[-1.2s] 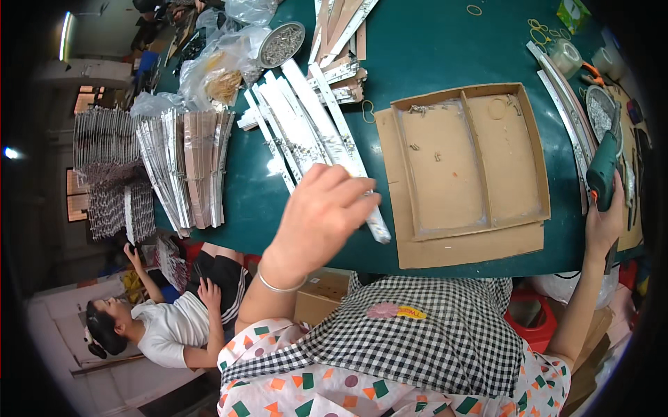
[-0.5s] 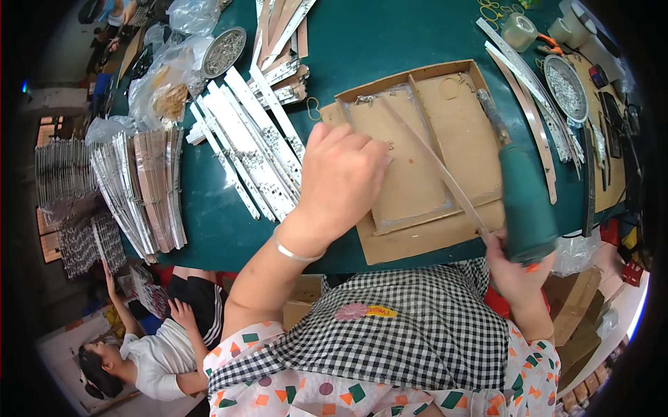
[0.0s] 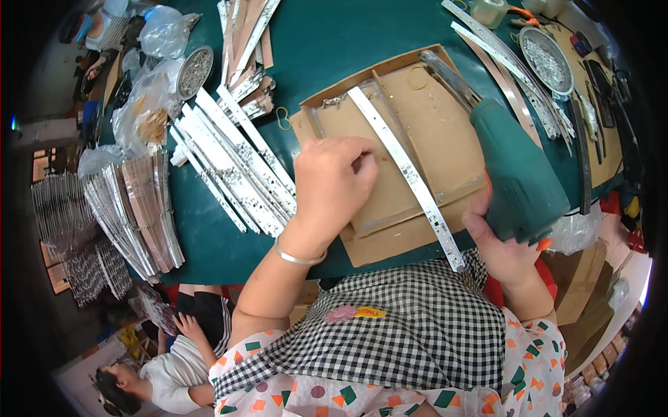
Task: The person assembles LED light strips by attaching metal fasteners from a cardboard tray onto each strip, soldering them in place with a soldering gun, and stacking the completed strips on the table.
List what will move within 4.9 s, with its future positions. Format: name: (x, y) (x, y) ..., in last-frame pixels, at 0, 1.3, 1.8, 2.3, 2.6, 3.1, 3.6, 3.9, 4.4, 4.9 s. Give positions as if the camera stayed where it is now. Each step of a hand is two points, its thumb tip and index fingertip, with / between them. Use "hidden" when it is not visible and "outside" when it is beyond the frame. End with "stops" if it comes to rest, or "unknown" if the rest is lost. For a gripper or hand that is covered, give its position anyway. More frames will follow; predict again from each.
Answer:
green soldering gun: (511, 162) (520, 153) (535, 178) (539, 197) (515, 208) (520, 208) (534, 204) (577, 178) (568, 119) (554, 122)
left hand: (362, 156)/(367, 152) (389, 172)/(386, 166) (389, 171)/(389, 165) (391, 175)/(391, 169) (390, 175)/(391, 171) (389, 176)/(392, 172) (389, 176)/(391, 173) (391, 179)/(392, 170) (430, 255)/(450, 237) (291, 230)/(298, 217)
right hand: (468, 219)/(478, 193) (474, 209)/(489, 180) (489, 239)/(503, 206) (514, 261)/(527, 193) (499, 262)/(505, 237) (497, 262)/(508, 217) (501, 264)/(510, 223) (548, 237)/(552, 174) (541, 149)/(566, 127) (551, 152)/(564, 126)

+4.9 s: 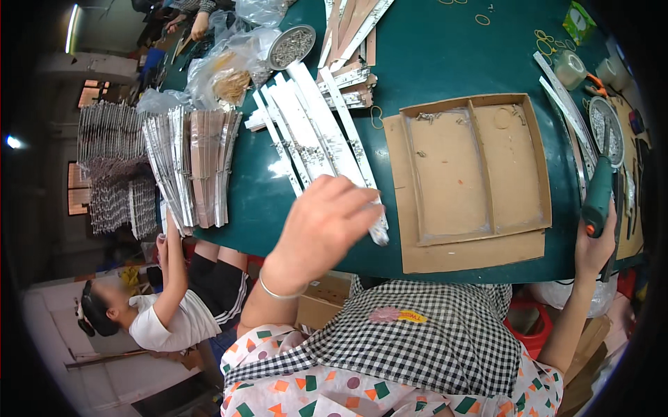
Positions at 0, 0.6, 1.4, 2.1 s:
green soldering gun: (599, 190) (559, 217) (552, 224) (521, 183)
white LED strip: (339, 151) (485, 202) stops
left hand: (362, 220)/(374, 209) (397, 174)/(411, 165) (432, 172)/(435, 166) (476, 239)/(488, 231)
right hand: (590, 217)/(607, 196) (516, 260)/(536, 231) (505, 263)/(521, 241) (487, 233)/(498, 215)

